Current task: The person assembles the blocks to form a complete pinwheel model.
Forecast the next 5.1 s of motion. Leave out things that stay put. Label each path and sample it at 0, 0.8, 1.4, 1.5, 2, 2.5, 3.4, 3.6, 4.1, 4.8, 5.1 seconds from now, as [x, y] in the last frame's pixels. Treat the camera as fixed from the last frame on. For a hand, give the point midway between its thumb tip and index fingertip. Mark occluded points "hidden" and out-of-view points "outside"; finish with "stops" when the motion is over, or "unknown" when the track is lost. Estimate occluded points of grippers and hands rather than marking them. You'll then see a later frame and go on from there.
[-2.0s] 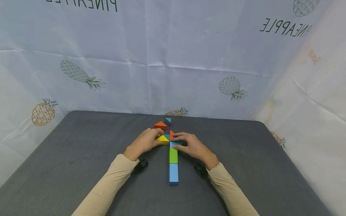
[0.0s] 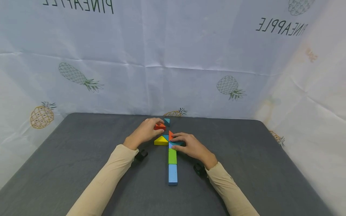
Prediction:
small teal triangular block: [168, 122] [168, 122] [168, 122] [168, 122] [167, 122] [167, 124] [167, 124] [167, 124] [167, 123] [164, 125] [163, 128]
left hand: [163, 129] [167, 124] [169, 123] [169, 123] [169, 125] [169, 127] [168, 125] [168, 124] [168, 123] [165, 126] [165, 128]

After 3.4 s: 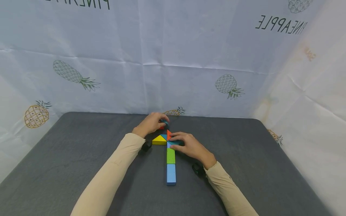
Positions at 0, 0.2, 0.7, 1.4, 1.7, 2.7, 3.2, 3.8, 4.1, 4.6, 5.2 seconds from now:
small teal triangular block: [165, 124] [165, 123] [165, 123] [162, 125] [162, 127] [159, 136] [159, 139] [159, 143] [160, 145] [161, 147] [162, 147]
left hand: [167, 124] [166, 123] [166, 123] [163, 125] [163, 128] [160, 137] [160, 141] [160, 145] [160, 148] stops

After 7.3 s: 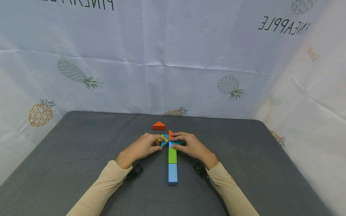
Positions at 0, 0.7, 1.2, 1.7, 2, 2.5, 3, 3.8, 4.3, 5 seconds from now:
left hand: [163, 147] [162, 146] [161, 142] [159, 140] [157, 136] [155, 130] [157, 128] [160, 126] [160, 127] [157, 128]

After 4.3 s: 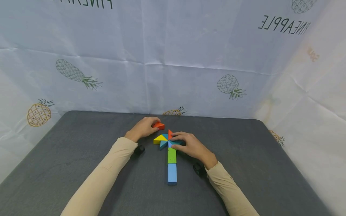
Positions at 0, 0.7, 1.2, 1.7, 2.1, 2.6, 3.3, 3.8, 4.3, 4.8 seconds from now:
orange-red triangular block: [159, 126] [157, 126] [156, 127] [157, 127] [157, 128] [158, 131] [158, 139] [158, 145] [157, 150] [159, 154]
left hand: [159, 127] [156, 127] [155, 128] [156, 129] [157, 130] [158, 134] [158, 142] [156, 148] [156, 154] [156, 157]

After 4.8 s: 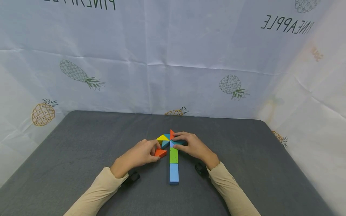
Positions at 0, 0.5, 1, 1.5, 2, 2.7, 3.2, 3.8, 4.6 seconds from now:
orange-red triangular block: [161, 154] [162, 154] [164, 153] [165, 151] [165, 151] [166, 152] [166, 151] stops
left hand: [158, 156] [158, 159] [162, 158] [162, 157] [162, 156] [163, 155] [165, 156] [166, 154] [163, 151]

